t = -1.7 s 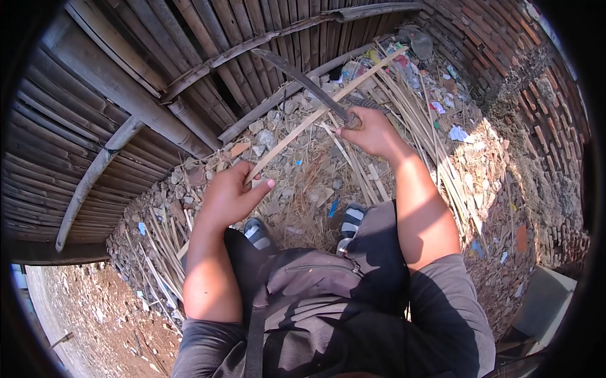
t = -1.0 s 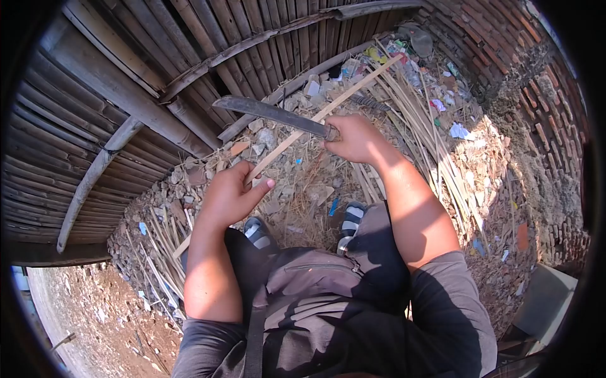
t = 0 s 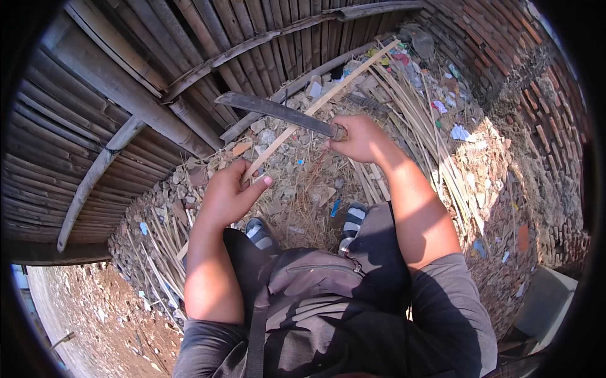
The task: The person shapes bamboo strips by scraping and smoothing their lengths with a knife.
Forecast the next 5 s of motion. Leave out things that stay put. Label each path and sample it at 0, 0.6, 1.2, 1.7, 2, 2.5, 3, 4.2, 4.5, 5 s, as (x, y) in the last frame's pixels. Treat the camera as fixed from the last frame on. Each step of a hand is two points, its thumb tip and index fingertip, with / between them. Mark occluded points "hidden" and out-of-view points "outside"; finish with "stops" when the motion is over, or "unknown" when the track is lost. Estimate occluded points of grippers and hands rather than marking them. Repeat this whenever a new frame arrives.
long dark-bladed knife: (286, 114) (278, 128) (277, 129) (285, 116) (283, 123) (285, 118) (282, 124) (281, 137) (280, 142) (281, 147)
long pale bamboo strip: (290, 130) (291, 132) (290, 132) (290, 131) (290, 135) (289, 133) (289, 136) (288, 153) (288, 159) (287, 164)
left hand: (266, 182)/(253, 176) (266, 182)/(253, 178) (266, 182)/(253, 178) (265, 182)/(252, 176) (266, 183)/(252, 179) (265, 182)/(253, 177) (266, 183)/(252, 178) (275, 191)/(257, 182) (277, 193)/(259, 184) (279, 196)/(259, 185)
right hand: (329, 145)/(331, 129) (324, 152)/(325, 138) (325, 153)/(326, 138) (328, 145)/(330, 130) (327, 149)/(329, 135) (328, 145)/(333, 134) (327, 150)/(332, 139) (323, 160)/(323, 144) (322, 165)/(321, 146) (320, 169)/(321, 153)

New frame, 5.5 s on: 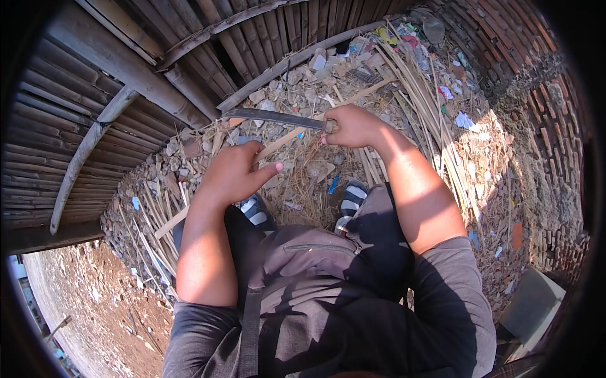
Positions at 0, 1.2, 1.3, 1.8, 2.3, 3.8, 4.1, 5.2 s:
long dark-bladed knife: (284, 118) (284, 122) (284, 124) (293, 110) (292, 87) (267, 110) (307, 59) (306, 64)
long pale bamboo strip: (289, 136) (289, 139) (289, 140) (290, 133) (291, 112) (291, 100) (286, 99) (293, 106)
left hand: (280, 169)/(258, 156) (280, 171)/(259, 157) (280, 171)/(260, 157) (278, 164)/(259, 154) (271, 154)/(254, 148) (272, 147)/(251, 145) (265, 150)/(248, 147) (271, 154)/(253, 149)
right hand: (324, 143)/(326, 129) (325, 146)/(326, 128) (326, 146)/(325, 129) (333, 137)/(335, 120) (334, 124)/(339, 107) (322, 136)/(323, 116) (332, 113)/(337, 98) (340, 114)/(343, 94)

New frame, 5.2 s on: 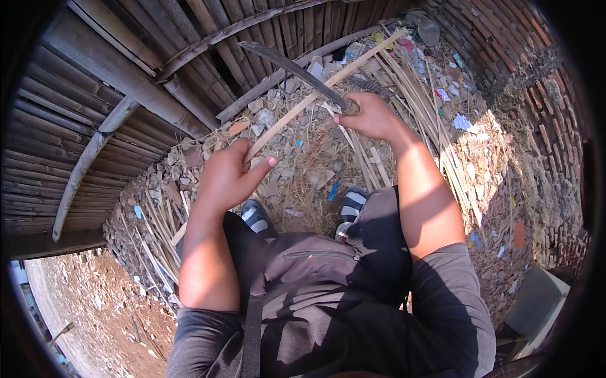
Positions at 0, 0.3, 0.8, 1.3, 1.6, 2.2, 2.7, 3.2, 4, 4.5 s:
long dark-bladed knife: (301, 73) (273, 119) (273, 115) (287, 86) (300, 75) (301, 72) (297, 75) (308, 68) (264, 123) (268, 119)
long pale bamboo strip: (290, 115) (282, 129) (277, 129) (280, 122) (276, 119) (272, 125) (274, 124) (278, 124) (280, 132) (281, 130)
right hand: (336, 122)/(339, 102) (321, 143)/(328, 129) (320, 143)/(322, 125) (328, 129)/(332, 112) (331, 124)/(335, 110) (327, 124)/(336, 116) (325, 125)/(332, 112) (331, 121)/(337, 110) (317, 148)/(315, 127) (317, 145)/(318, 128)

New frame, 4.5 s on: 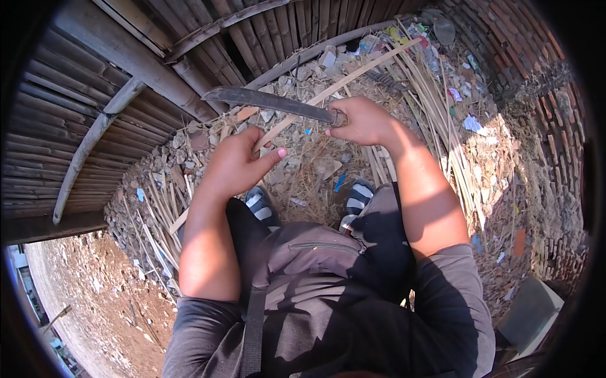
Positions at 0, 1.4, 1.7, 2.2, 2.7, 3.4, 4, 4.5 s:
long dark-bladed knife: (280, 104) (298, 84) (322, 57) (334, 51) (309, 76) (309, 76) (309, 78) (303, 91)
long pale bamboo strip: (294, 116) (295, 111) (293, 104) (293, 104) (296, 111) (297, 110) (296, 114) (297, 121)
right hand: (330, 134)/(331, 116) (341, 127)/(344, 112) (348, 111)/(352, 97) (356, 107)/(361, 97) (347, 119)/(349, 104) (346, 120)/(350, 104) (345, 118)/(350, 103) (342, 126)/(343, 109)

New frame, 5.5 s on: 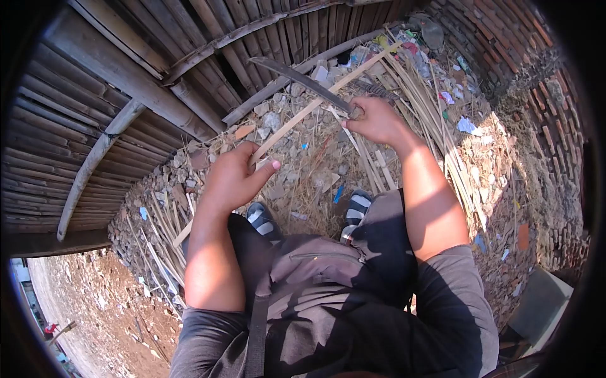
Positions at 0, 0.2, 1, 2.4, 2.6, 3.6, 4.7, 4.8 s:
long dark-bladed knife: (310, 83) (288, 110) (332, 58) (324, 70) (306, 78) (305, 88) (304, 98) (301, 102)
long pale bamboo strip: (293, 122) (292, 125) (292, 108) (289, 113) (288, 112) (288, 118) (291, 133) (295, 139)
left hand: (274, 165)/(256, 159) (270, 167)/(254, 161) (273, 161)/(252, 155) (273, 161)/(252, 157) (275, 161)/(252, 156) (275, 165)/(255, 156) (283, 173)/(261, 161) (286, 177)/(264, 163)
right hand: (346, 125)/(349, 108) (335, 137)/(335, 118) (355, 110)/(362, 97) (347, 116)/(353, 105) (338, 124)/(342, 108) (341, 129)/(344, 113) (339, 133)/(342, 118) (337, 136)/(340, 120)

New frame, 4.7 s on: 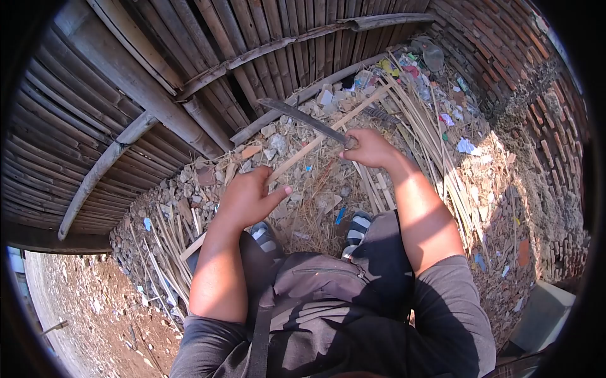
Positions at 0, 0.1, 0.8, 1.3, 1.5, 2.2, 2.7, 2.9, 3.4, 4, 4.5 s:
long dark-bladed knife: (311, 122) (308, 126) (310, 121) (316, 93) (322, 87) (360, 62) (286, 126) (312, 97) (337, 86) (348, 86) (351, 77)
long pale bamboo strip: (298, 155) (301, 161) (307, 154) (301, 142) (297, 131) (247, 97) (293, 125) (292, 124) (302, 134) (305, 141) (241, 129)
left hand: (290, 192)/(269, 181) (292, 196)/(272, 182) (290, 194)/(272, 183) (284, 183)/(264, 177) (277, 175)/(260, 173) (227, 145)/(216, 157) (261, 164)/(249, 169) (259, 165)/(247, 171) (269, 170)/(256, 177) (273, 174)/(260, 178) (230, 162)/(216, 167)
right hand: (342, 157)/(345, 142) (341, 159)/(343, 144) (340, 155)/(345, 139) (338, 143)/(344, 131) (339, 140)/(346, 128) (359, 122)/(366, 116) (333, 150)/(337, 135) (343, 139)/(350, 128) (347, 136)/(355, 124) (358, 135)/(366, 124) (363, 130)/(369, 122)

